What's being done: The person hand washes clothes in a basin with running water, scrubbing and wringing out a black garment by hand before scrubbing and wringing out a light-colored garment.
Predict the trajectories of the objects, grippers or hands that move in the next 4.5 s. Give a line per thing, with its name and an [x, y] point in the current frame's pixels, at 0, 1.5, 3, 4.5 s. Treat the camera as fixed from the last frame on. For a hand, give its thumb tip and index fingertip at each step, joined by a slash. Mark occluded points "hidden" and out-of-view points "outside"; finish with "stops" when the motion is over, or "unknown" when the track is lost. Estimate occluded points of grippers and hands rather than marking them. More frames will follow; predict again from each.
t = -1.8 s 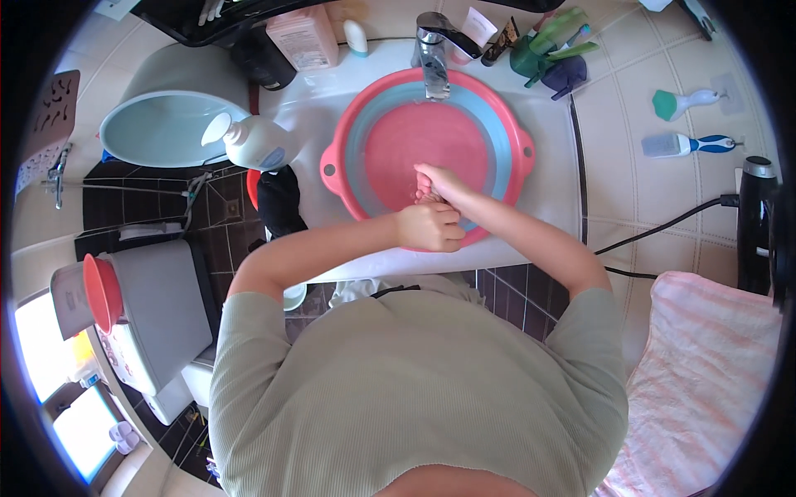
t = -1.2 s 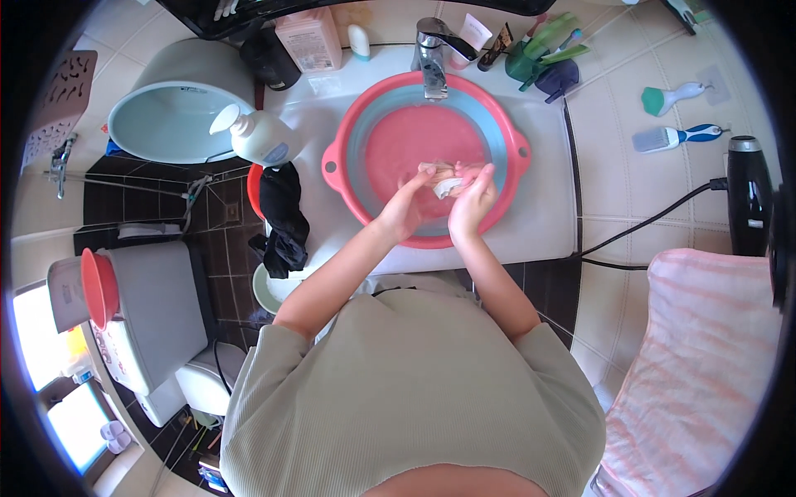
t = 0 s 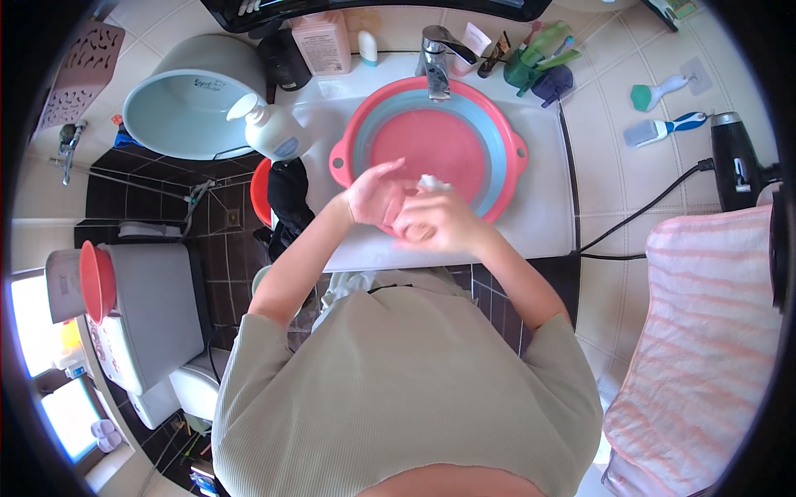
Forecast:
light peach garment: [424, 206] [458, 223] [425, 176] [396, 155]
left hand: [406, 159]/[437, 186] [456, 261]/[462, 255] [429, 170]/[446, 180] [410, 145]/[406, 135]
right hand: [402, 242]/[408, 230] [427, 189]/[446, 200] [456, 188]/[456, 185] [419, 180]/[413, 159]

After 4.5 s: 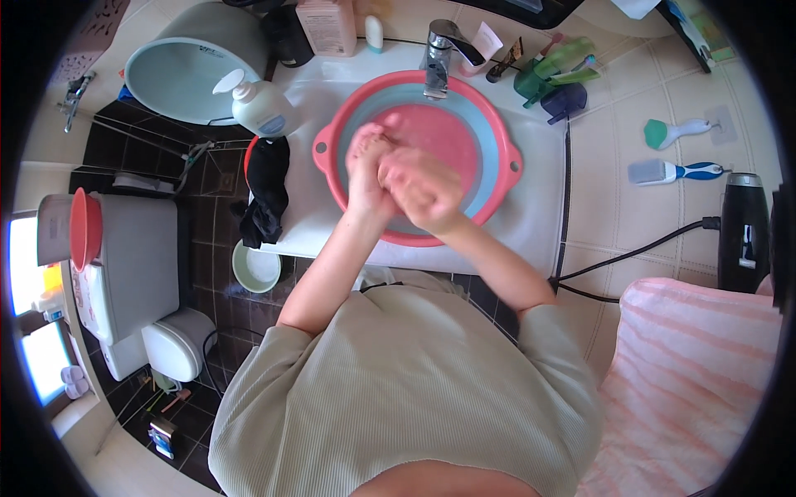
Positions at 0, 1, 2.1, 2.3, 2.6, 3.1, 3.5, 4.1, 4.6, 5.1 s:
light peach garment: [372, 152] hidden [415, 169] [398, 175] [427, 207] [416, 211] hidden hidden hidden hidden
left hand: [392, 143]/[390, 132] [429, 263]/[431, 257] [407, 181]/[434, 179] [390, 181]/[416, 189] [407, 193]/[435, 223] [424, 185]/[434, 187] [401, 178]/[409, 168] [436, 177]/[434, 179] [423, 263]/[424, 257] [434, 241]/[436, 236]
right hand: [388, 182]/[383, 161] [406, 193]/[423, 203] [410, 223]/[411, 217] [431, 193]/[444, 142] [451, 203]/[430, 171] [400, 279]/[391, 258] [393, 247]/[390, 239] [430, 128]/[424, 150] [377, 199]/[395, 208] [396, 186]/[406, 196]

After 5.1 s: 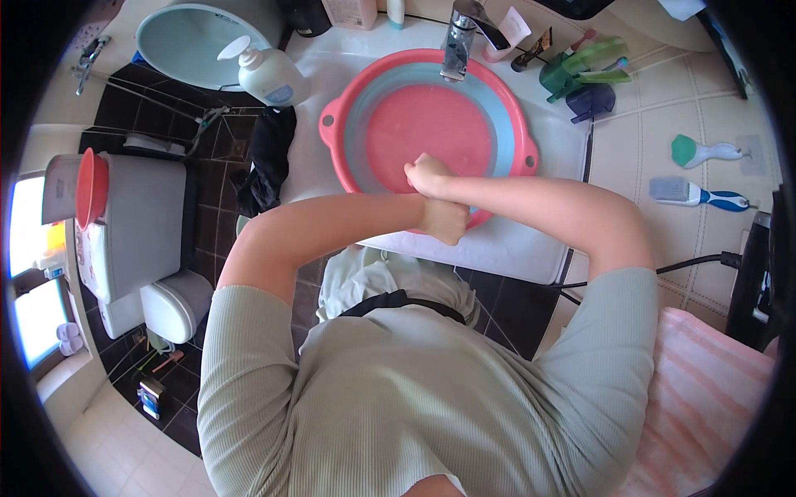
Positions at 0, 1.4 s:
left hand: [437, 228]/[440, 223] [351, 175]/[368, 169]
right hand: [404, 167]/[414, 178] [367, 168]/[358, 162]

